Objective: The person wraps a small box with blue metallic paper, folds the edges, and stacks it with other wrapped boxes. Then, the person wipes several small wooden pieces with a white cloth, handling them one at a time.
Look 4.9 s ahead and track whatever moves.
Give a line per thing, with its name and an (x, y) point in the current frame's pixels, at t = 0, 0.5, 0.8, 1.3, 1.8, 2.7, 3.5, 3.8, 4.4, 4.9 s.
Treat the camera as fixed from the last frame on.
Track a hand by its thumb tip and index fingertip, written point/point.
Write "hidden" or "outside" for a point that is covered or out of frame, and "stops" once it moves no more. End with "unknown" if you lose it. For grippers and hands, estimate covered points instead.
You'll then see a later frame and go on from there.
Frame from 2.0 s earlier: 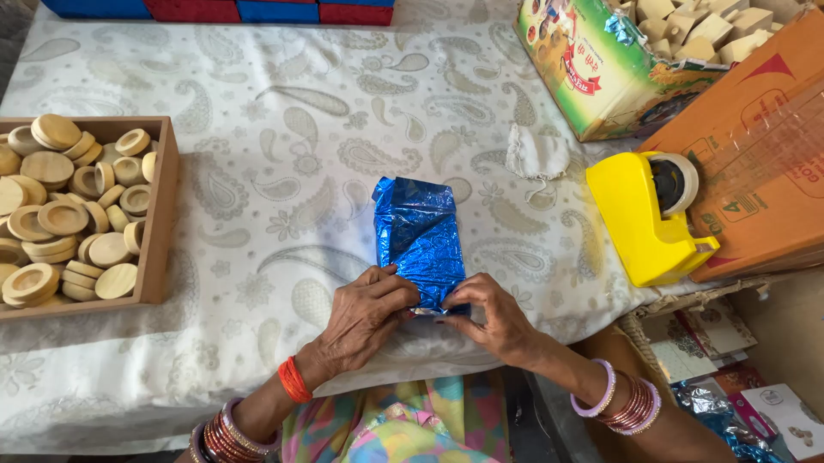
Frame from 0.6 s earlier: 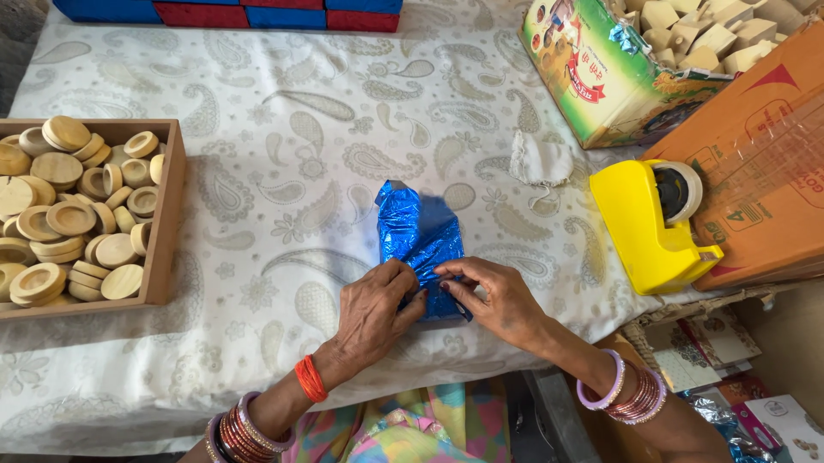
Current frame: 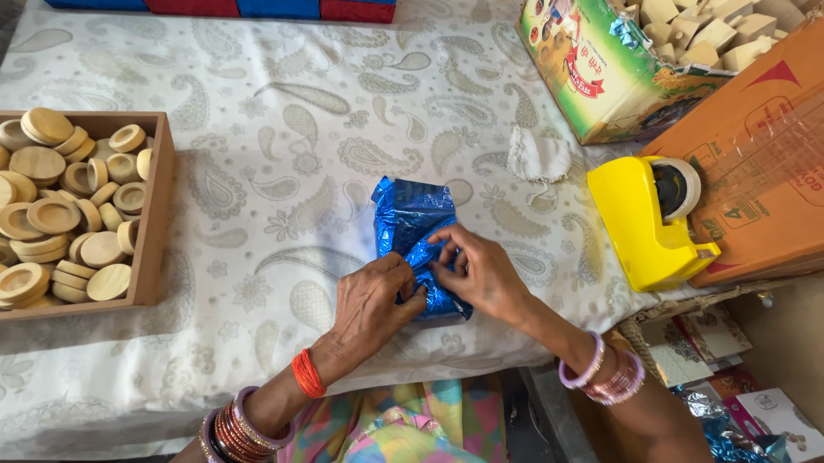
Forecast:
small box wrapped in blue metallic paper: (420, 255) (414, 253) (416, 254) (420, 260) (423, 255) (414, 195) (434, 193) (438, 188) (444, 221) (423, 194)
left hand: (420, 292)/(402, 293) (414, 282)/(397, 253) (412, 280)/(399, 251) (415, 284)/(394, 262) (414, 276)/(395, 266) (346, 140)/(342, 153) (342, 162)/(378, 122) (378, 204)/(410, 147) (418, 213)/(411, 170) (381, 195)/(367, 171)
right hand: (435, 271)/(434, 240) (439, 308)/(425, 275) (429, 342)/(425, 276) (434, 352)/(427, 294) (445, 305)/(434, 261) (453, 253)/(444, 215) (508, 190)/(485, 172) (502, 201)/(483, 162) (468, 254)/(465, 196) (458, 221)/(439, 190)

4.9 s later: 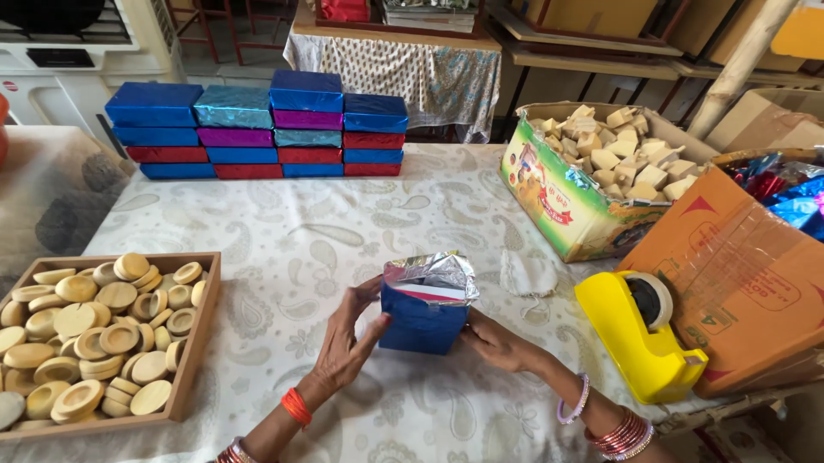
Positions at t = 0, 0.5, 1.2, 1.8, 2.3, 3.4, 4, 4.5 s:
left hand: (387, 315)/(377, 295) (404, 316)/(374, 278) (403, 319)/(374, 275) (404, 314)/(376, 278) (404, 318)/(372, 276) (407, 321)/(380, 288) (410, 327)/(388, 282) (406, 329)/(400, 286)
right hand: (459, 335)/(441, 308) (483, 289)/(454, 284) (435, 270)/(420, 245) (510, 249)/(501, 257) (468, 292)/(448, 273) (533, 247)/(518, 231) (474, 343)/(475, 283) (474, 346)/(460, 286)

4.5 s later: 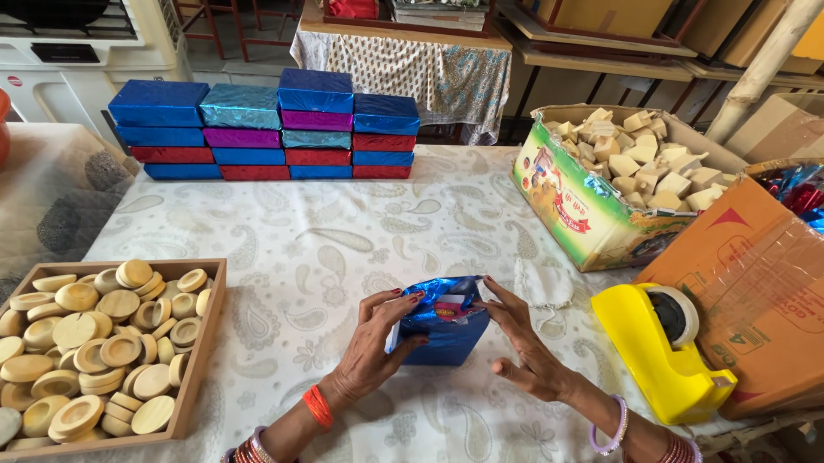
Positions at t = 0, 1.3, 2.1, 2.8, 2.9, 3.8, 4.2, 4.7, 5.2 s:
left hand: (422, 344)/(416, 299) (425, 340)/(457, 293) (423, 336)/(451, 307) (436, 331)/(436, 274) (433, 334)/(442, 279) (430, 325)/(437, 297) (432, 323)/(437, 299) (435, 327)/(436, 302) (423, 323)/(420, 285)
right hand: (495, 366)/(478, 300) (515, 336)/(462, 313) (473, 299)/(457, 279) (478, 313)/(455, 291) (474, 313)/(453, 293) (474, 338)/(474, 297) (473, 315)/(466, 300) (473, 291)/(472, 291) (473, 286)/(474, 285)

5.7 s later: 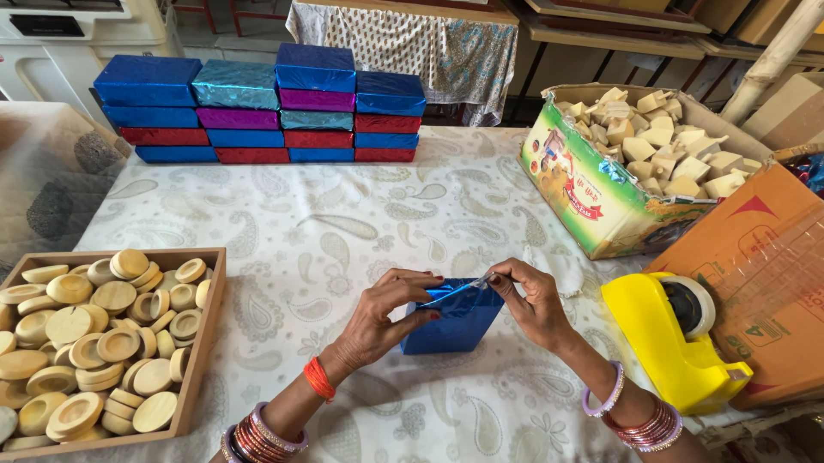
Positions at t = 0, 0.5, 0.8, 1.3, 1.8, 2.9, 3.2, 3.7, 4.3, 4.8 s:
small box wrapped in blue metallic paper: (449, 318) (451, 318) (452, 320) (452, 320) (451, 320) (448, 323) (450, 326) (454, 335) (468, 393) (466, 418)
left hand: (436, 322)/(434, 303) (443, 324)/(436, 302) (444, 324)/(435, 301) (447, 327)/(433, 303) (443, 311)/(440, 299) (441, 313)/(445, 299) (444, 317)/(446, 307) (453, 319)/(448, 314) (473, 443)/(471, 429) outside
right hand: (491, 281)/(489, 282) (491, 310)/(490, 277) (484, 319)/(495, 284) (488, 312)/(486, 304) (491, 305)/(478, 300) (486, 300)/(478, 290) (484, 306)/(474, 298) (487, 306)/(483, 299) (515, 419)/(508, 403) outside

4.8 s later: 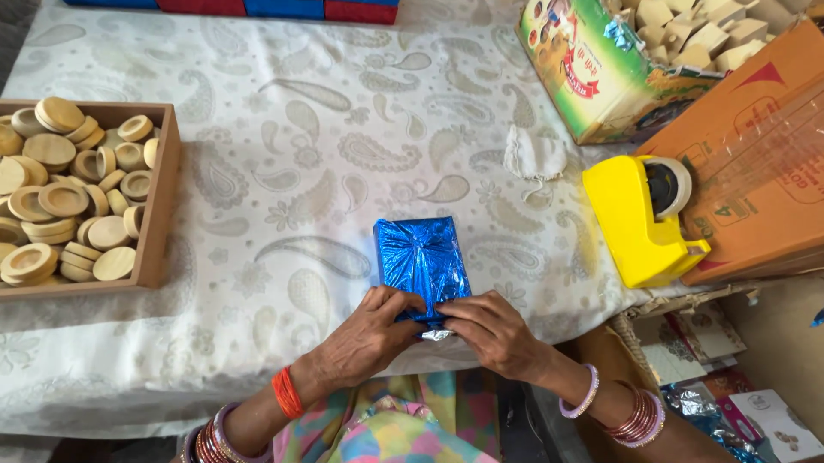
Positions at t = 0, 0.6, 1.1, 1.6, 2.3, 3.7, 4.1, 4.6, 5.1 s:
left hand: (416, 343)/(420, 330) (418, 340)/(418, 313) (423, 322)/(419, 312) (424, 316)/(421, 309) (427, 316)/(423, 310) (412, 310)/(417, 265) (415, 309)/(421, 268) (410, 307)/(418, 267) (355, 248)/(351, 219)
right hand: (455, 330)/(449, 321) (453, 327)/(449, 315) (451, 325)/(448, 316) (449, 325)/(453, 322) (458, 336)/(466, 291) (435, 303)/(449, 288) (432, 298)/(445, 285) (439, 346)/(433, 312) (419, 342)/(423, 308)

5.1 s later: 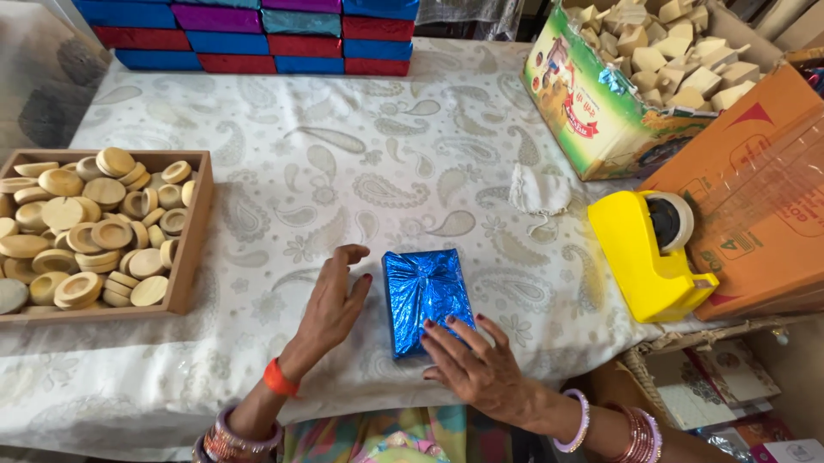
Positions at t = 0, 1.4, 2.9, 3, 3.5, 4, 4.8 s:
small box wrapped in blue metallic paper: (427, 302) (417, 225) (284, 86) (277, 83) (285, 97) stops
left hand: (366, 279)/(363, 252) (368, 202)/(361, 181) (315, 166)/(334, 171) (319, 168)/(335, 173) (323, 173)/(339, 179) (332, 183)/(345, 189) (330, 171)/(346, 182)
right hand: (425, 370)/(429, 336) (427, 267)/(428, 210) (298, 129)/(284, 90) (290, 125)/(278, 87) (294, 135)/(282, 102) stops

